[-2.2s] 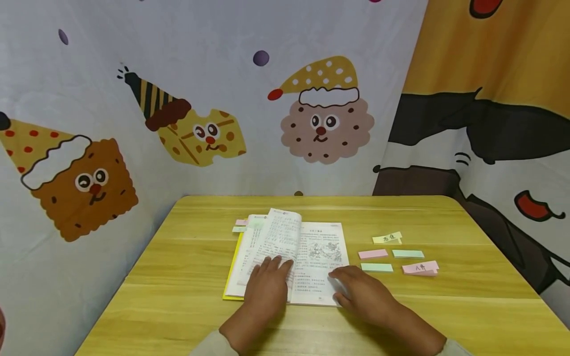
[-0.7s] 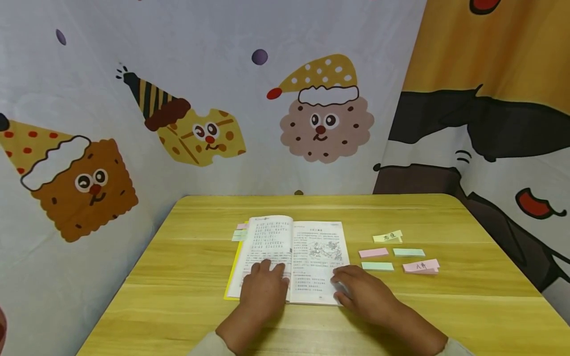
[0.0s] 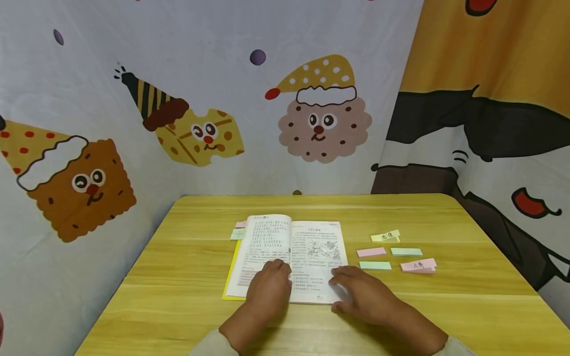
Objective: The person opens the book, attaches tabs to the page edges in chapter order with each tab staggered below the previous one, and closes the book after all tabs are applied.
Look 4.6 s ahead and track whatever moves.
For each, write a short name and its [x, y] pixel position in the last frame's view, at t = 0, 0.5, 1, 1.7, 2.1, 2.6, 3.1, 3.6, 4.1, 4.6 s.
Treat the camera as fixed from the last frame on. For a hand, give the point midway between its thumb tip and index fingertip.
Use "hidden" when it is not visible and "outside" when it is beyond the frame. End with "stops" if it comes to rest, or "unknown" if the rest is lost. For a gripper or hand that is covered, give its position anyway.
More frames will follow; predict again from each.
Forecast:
left hand: [291, 280] [300, 289] [301, 291] [295, 271] [286, 259] [279, 257] [282, 257] [284, 264] [290, 275] [302, 290]
right hand: [334, 298] [335, 298] [332, 284] [331, 269] [330, 289] [331, 290] [332, 294] [331, 294] [332, 298] [333, 292]

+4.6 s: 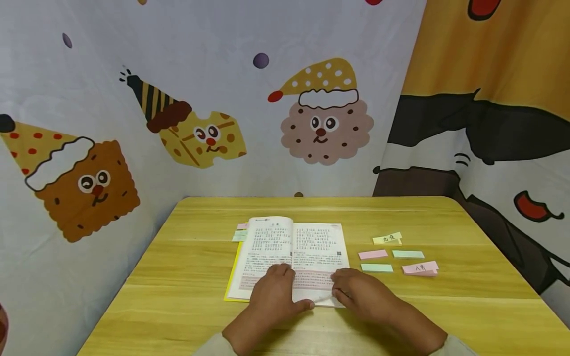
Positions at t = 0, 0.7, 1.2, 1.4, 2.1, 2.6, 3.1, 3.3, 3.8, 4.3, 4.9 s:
left hand: [303, 291] [299, 283] [292, 262] [290, 260] [293, 272] [297, 269] [293, 276] [293, 280] [293, 280] [296, 284] [302, 293]
right hand: [334, 293] [338, 263] [329, 294] [329, 298] [330, 301] [331, 302] [331, 301] [331, 301] [332, 303] [334, 302] [334, 292]

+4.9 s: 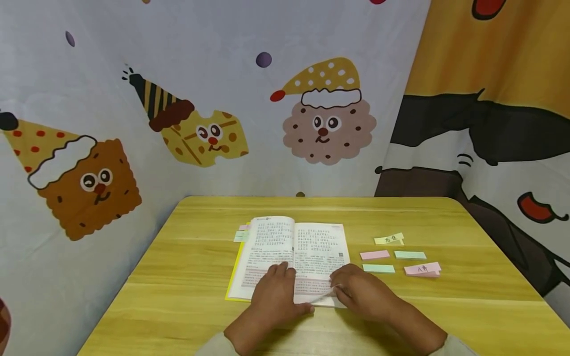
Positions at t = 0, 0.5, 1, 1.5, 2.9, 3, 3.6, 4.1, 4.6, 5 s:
left hand: [304, 293] [301, 285] [294, 262] [281, 254] [290, 282] [290, 282] [300, 283] [302, 285] unknown
right hand: [335, 292] [333, 273] [332, 293] [333, 294] [334, 296] [334, 296] [335, 295] [370, 271] [401, 265] [410, 268]

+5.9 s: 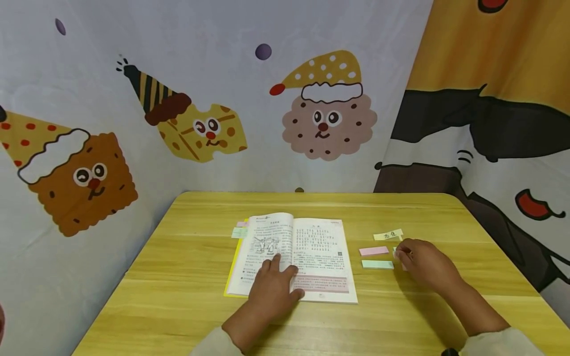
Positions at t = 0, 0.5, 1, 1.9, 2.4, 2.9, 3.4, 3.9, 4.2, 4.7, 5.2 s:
pink sticky tab with handwriting: [411, 256] [374, 249] [357, 245] [348, 242] [348, 242] [348, 242] [347, 244] [348, 244] [348, 244] [348, 244] [349, 239]
right hand: [398, 258] [367, 249] [350, 247] [340, 245] [340, 245] [340, 244] [339, 249] [345, 273] [345, 298] [347, 293] [339, 277]

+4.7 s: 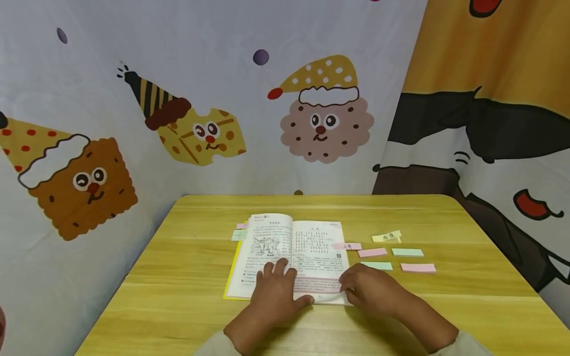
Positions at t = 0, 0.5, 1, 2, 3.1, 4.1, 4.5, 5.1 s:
pink sticky tab with handwriting: [346, 245] [347, 240] [328, 212] [250, 213] [234, 241] stops
left hand: [304, 288] [304, 290] [301, 277] [278, 257] [287, 274] [294, 277] [299, 286] [300, 285]
right hand: [345, 294] [338, 278] [324, 271] [335, 287] [337, 290] [336, 297] [337, 298] [336, 279]

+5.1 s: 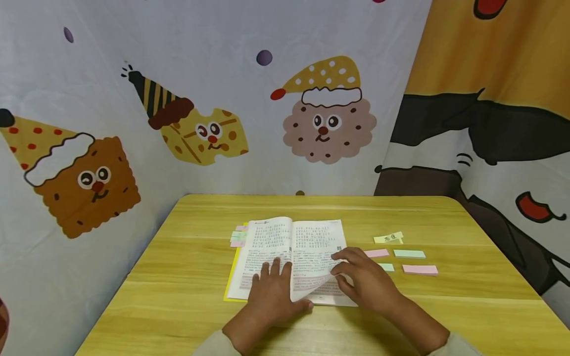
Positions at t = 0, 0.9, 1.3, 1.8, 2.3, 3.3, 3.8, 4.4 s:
left hand: [302, 285] [289, 266] [275, 251] [278, 257] [289, 281] [299, 283] stops
right hand: [338, 279] [330, 289] [331, 297] [332, 296] unknown

